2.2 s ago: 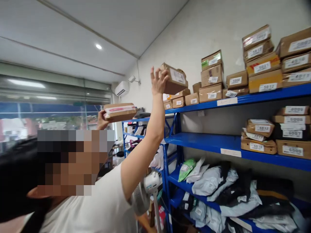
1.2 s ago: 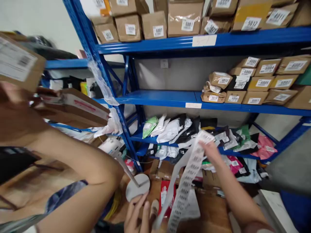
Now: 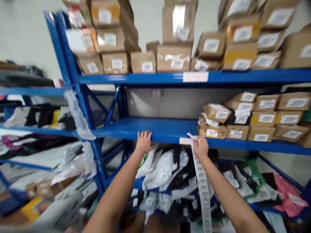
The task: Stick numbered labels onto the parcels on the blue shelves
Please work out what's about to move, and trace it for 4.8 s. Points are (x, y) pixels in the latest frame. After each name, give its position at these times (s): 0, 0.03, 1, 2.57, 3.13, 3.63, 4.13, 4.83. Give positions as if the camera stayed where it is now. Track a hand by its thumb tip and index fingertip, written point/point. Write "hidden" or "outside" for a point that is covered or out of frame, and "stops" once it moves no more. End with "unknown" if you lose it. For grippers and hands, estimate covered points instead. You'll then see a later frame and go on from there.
strip of numbered labels: (202, 181) (201, 181) (201, 171) hidden (189, 138) (189, 140) stops
left hand: (153, 146)/(152, 132) (153, 146)/(152, 132) (155, 145)/(153, 132) (154, 37)/(148, 37) (144, 70)/(152, 47) (153, 52)/(147, 49) (156, 55)/(148, 48) (155, 52)/(137, 46)

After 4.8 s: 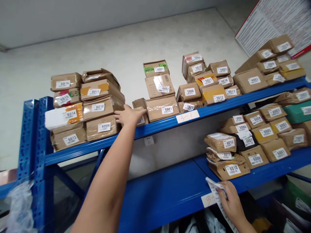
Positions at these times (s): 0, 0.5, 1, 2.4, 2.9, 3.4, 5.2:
strip of numbered labels: (219, 199) (220, 200) (223, 207) hidden hidden hidden (219, 205)
brown cardboard box labeled 6007: (136, 119) (128, 115) (149, 197) (171, 166) (171, 166) (171, 166) (110, 80)
small taped brown parcel labeled 6006: (139, 105) (139, 105) (139, 105) hidden (137, 110) (138, 118) (133, 118)
left hand: (147, 109)/(128, 109) (135, 128)/(128, 101) (158, 223)/(144, 187) unknown

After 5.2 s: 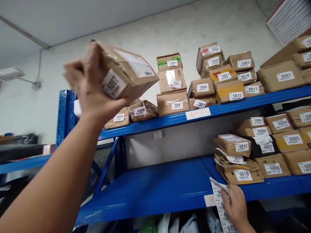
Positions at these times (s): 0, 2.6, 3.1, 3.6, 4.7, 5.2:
strip of numbered labels: (222, 206) (215, 190) (214, 191) (219, 199) (221, 196) (217, 191)
brown cardboard box labeled 6007: (124, 72) hidden (148, 88) stops
right hand: (223, 192)/(223, 192) (220, 186)/(220, 187) (221, 186)/(220, 185) (223, 188)/(221, 189) (227, 190)/(225, 190) (227, 190)/(223, 189)

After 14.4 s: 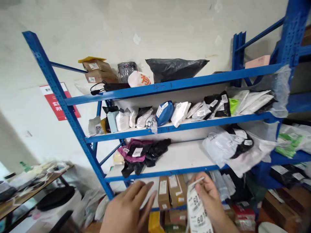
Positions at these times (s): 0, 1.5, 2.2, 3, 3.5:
strip of numbered labels: (197, 210) (122, 134) (131, 133) (127, 129) (131, 130)
white and black plastic mailer: (144, 118) (113, 116) (130, 116) (127, 115) (127, 115)
left hand: (153, 198)/(154, 186) (123, 129)/(125, 130) (132, 126)/(136, 126) (130, 123)/(131, 128) (131, 120)/(136, 122)
right hand: (196, 186)/(196, 187) (126, 122)/(128, 121) (136, 121)/(134, 117) (128, 121)/(129, 121) (133, 119)/(134, 119)

